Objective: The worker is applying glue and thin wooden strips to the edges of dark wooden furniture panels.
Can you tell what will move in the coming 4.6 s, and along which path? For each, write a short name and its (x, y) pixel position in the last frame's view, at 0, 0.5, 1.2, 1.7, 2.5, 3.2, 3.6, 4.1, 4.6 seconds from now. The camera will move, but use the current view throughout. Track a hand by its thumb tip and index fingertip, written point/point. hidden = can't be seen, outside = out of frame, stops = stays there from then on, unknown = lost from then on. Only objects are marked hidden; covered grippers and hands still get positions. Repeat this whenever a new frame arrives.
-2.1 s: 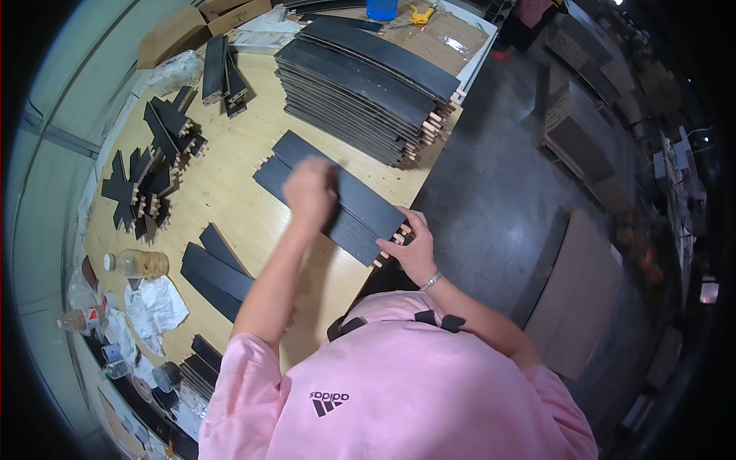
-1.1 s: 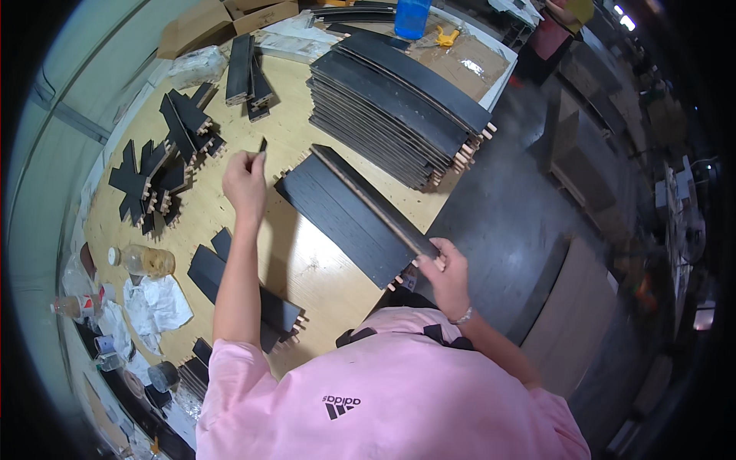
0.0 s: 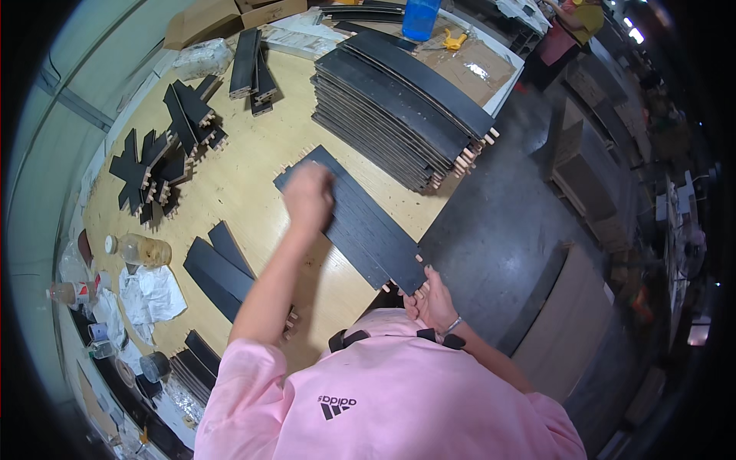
thin black scraper blade: (358, 207) (310, 160) (327, 227) (348, 302) (355, 255) (360, 226) (347, 199) hidden hidden
dark wooden panel with dowels: (366, 219) (369, 218) (360, 216) (283, 242) (237, 282) stops
left hand: (326, 187)/(327, 184) (310, 173)/(312, 171) (423, 291)/(420, 289) (346, 303)/(340, 304) (347, 235)/(346, 232) (364, 250)/(361, 251) (350, 222)/(350, 222) (364, 220)/(364, 219) (412, 264)/(409, 263)
right hand: (427, 267)/(404, 288) (437, 259)/(405, 282) (454, 255)/(425, 272) (356, 291)/(351, 293) (385, 287)/(417, 239) (405, 296)/(433, 251) (397, 279)/(390, 287) (394, 277)/(387, 288) (408, 284)/(403, 284)

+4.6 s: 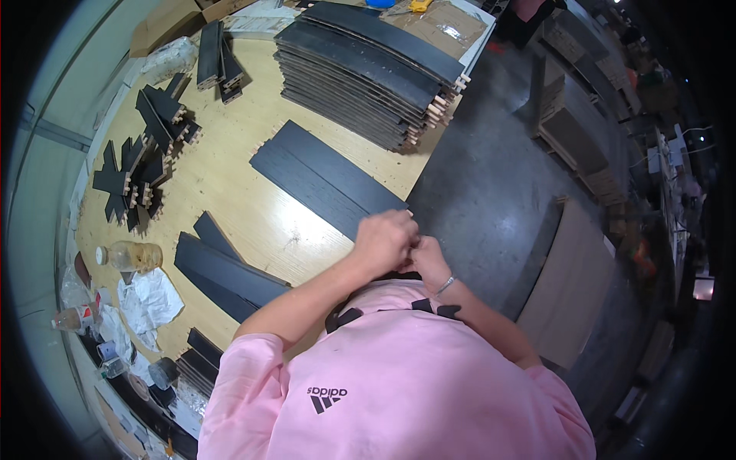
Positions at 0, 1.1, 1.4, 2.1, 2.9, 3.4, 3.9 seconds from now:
thin black scraper blade: hidden (239, 143) (240, 164) (298, 172) (280, 142) (139, 272) (332, 201)
dark wooden panel with dowels: (315, 195) (306, 191) (307, 191) (320, 201) (320, 201) (236, 256) (230, 271)
left hand: (400, 226)/(397, 225) (237, 149)/(232, 158) (240, 171)/(238, 180) (297, 175)/(292, 178) (281, 153)/(275, 157) (146, 276)/(151, 282) (326, 204)/(320, 206)
right hand: (399, 249)/(395, 250) (364, 254)/(359, 220) (368, 249)/(361, 221) (398, 209)/(397, 182) (378, 219)/(385, 181) (285, 281)/(283, 243) (374, 226)/(388, 185)

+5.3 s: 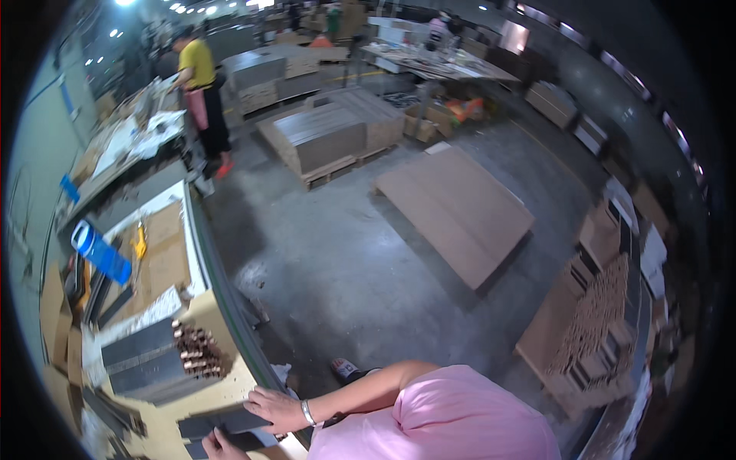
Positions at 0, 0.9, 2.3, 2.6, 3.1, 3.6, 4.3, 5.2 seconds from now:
thin black scraper blade: hidden hidden (208, 440) (282, 414) (234, 422) (195, 425) outside (203, 438)
dark wooden panel with dowels: (224, 421) hidden (240, 432) (235, 433) (234, 428) (242, 423) outside outside
left hand: (213, 429)/(216, 434) (235, 350)/(235, 353) (217, 444)/(214, 443) (282, 424)/(278, 423) (263, 427)/(261, 422) (206, 429)/(205, 430) outside (206, 448)/(206, 448)
right hand: (266, 427)/(248, 408) (264, 388)/(261, 384) (275, 401)/(283, 418) (278, 394)/(283, 411) (283, 391)/(288, 410) (282, 382)/(292, 405) (275, 435)/(281, 439) (286, 404)/(279, 390)

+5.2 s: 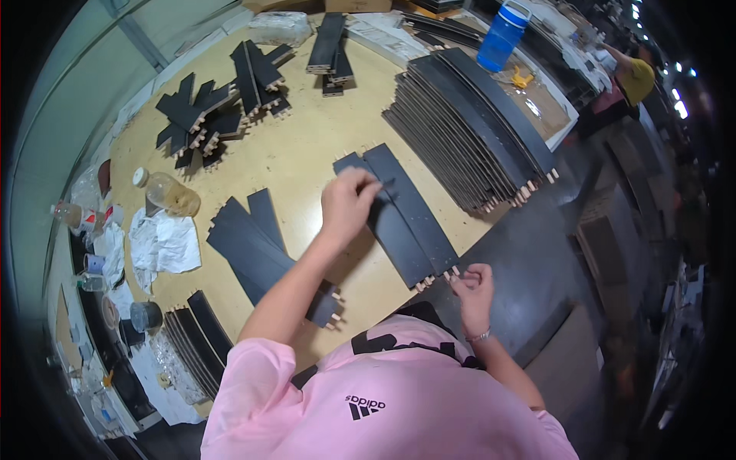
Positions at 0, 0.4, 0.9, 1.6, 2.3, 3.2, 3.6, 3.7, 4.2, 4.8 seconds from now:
thin black scraper blade: (385, 183) (339, 195) (307, 254) (337, 144) (337, 169) (398, 160) (404, 165) (403, 164) (398, 162) (392, 160)
dark wooden panel with dowels: (265, 255) (265, 255) (275, 281) (246, 242) hidden hidden hidden hidden hidden hidden
dark wooden panel with dowels: (389, 227) (389, 227) (389, 227) (389, 227) (394, 237) (438, 210) stops
left hand: (371, 186)/(368, 185) (331, 198)/(324, 199) (299, 252)/(292, 246) (332, 147)/(329, 151) (327, 168)/(328, 175) (391, 170)/(384, 171) (404, 188)/(404, 189) (429, 239)/(431, 238) (426, 229)/(426, 224) (383, 167)/(379, 169)
right hand: (446, 279)/(459, 269) (447, 293)/(447, 289) (442, 286)/(438, 285) (429, 285)/(421, 291) (433, 295)/(431, 306) (453, 273)/(446, 277) (448, 291)/(449, 274) (444, 297)/(450, 274) (440, 288)/(473, 250) (480, 265)/(455, 272)

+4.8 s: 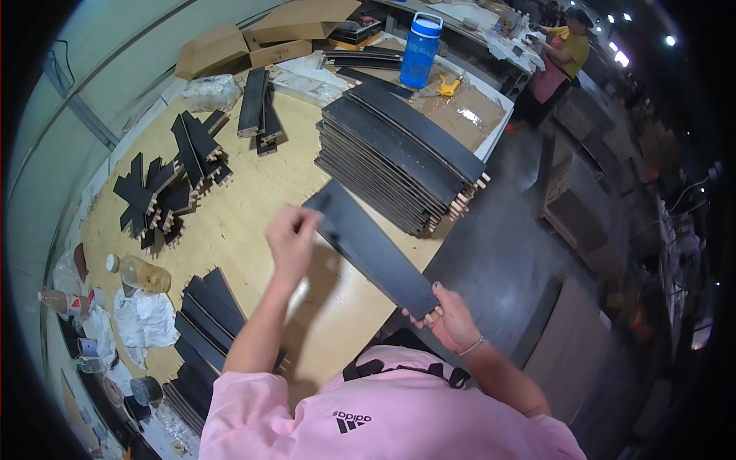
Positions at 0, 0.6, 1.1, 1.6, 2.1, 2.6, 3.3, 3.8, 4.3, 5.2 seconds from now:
thin black scraper blade: (323, 208) (302, 195) (317, 218) (338, 251) (283, 252) (313, 195) hidden hidden (325, 231) (372, 260)
dark wooden panel with dowels: (374, 247) (374, 257) (384, 261) (371, 249) (309, 316) (303, 312) stops
dark wooden panel with dowels: hidden hidden hidden hidden (363, 250) (363, 250) (363, 250) (363, 250) (389, 254) (376, 266)
left hand: (316, 217)/(313, 220) (309, 203)/(309, 204) (346, 233)/(347, 225) (332, 266)/(331, 269) (281, 265)/(277, 269) (310, 208)/(306, 209) (331, 211)/(330, 212) (401, 303)/(402, 302) (324, 245)/(321, 247) (333, 230)/(333, 227)
right hand: (435, 284)/(412, 296) (435, 293)/(410, 311) (454, 287)/(429, 305) (390, 305)/(403, 270) (337, 324)/(342, 291) (394, 310)/(409, 279) (393, 310)/(411, 278) (430, 311)/(445, 283) (421, 301)/(411, 301) (442, 302)/(409, 328)

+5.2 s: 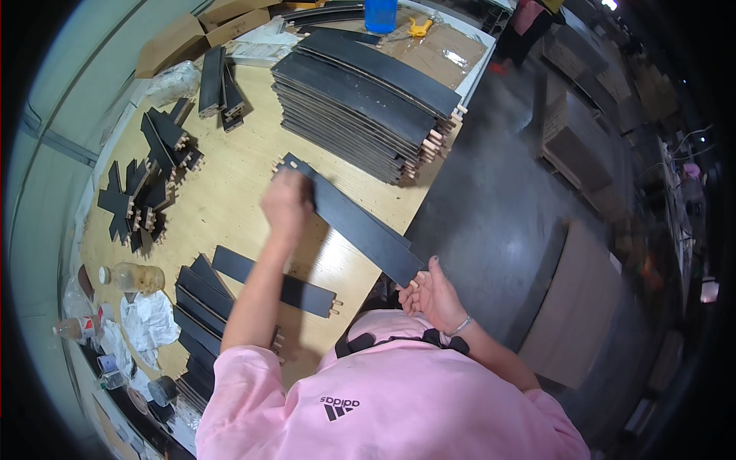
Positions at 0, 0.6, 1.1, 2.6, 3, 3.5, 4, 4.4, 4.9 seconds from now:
thin black scraper blade: (345, 219) (384, 237) (379, 284) (370, 233) (367, 210) (384, 220) (401, 230) (416, 257) (351, 198)
dark wooden panel with dowels: (357, 224) (343, 216) (270, 277) (264, 276) stops
dark wooden panel with dowels: (333, 207) (333, 207) (333, 207) (333, 207) (333, 207) (333, 207) (333, 207) (340, 211) (355, 225)
left hand: (308, 192)/(307, 189) (376, 249)/(370, 251) (384, 284)/(378, 282) (364, 233)/(356, 237) (361, 233)/(359, 229) (377, 244)/(381, 239) (386, 247)/(390, 244) (391, 259)/(399, 255) (343, 209)/(341, 208)
right hand: (435, 256)/(403, 288) (410, 266)/(403, 277) (351, 288)/(342, 289) (418, 258)/(427, 235) (384, 266)/(398, 233) (379, 266)/(393, 233) (376, 267)/(391, 233) (377, 266)/(390, 231) (387, 251)/(389, 233)

